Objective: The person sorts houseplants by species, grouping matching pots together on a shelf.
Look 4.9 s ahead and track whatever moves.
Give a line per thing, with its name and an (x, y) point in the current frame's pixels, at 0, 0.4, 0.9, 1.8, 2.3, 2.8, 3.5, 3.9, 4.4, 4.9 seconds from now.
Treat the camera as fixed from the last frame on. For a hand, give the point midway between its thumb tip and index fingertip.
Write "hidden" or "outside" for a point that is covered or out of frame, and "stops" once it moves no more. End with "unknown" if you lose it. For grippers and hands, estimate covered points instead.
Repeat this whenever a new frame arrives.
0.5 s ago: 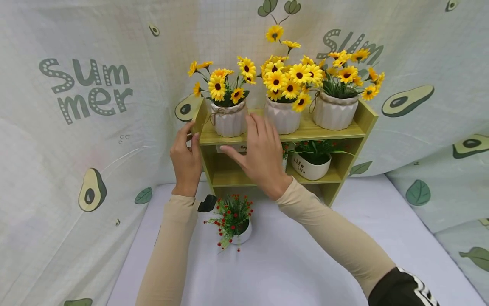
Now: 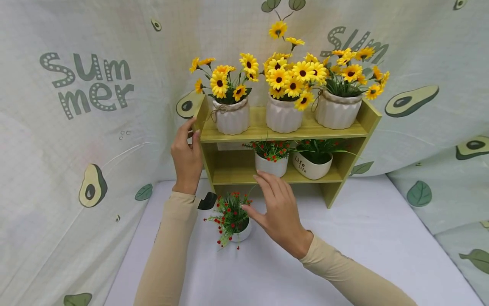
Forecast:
small white pot with red-flowered plant: (236, 221) (236, 221) (236, 221) (236, 219) (239, 221) (249, 226) (243, 183) (235, 171) (231, 165) (227, 163)
right hand: (249, 194) (257, 224) (255, 232) (239, 225) (242, 227) (252, 230) (243, 190) (236, 177) (235, 170) (233, 166)

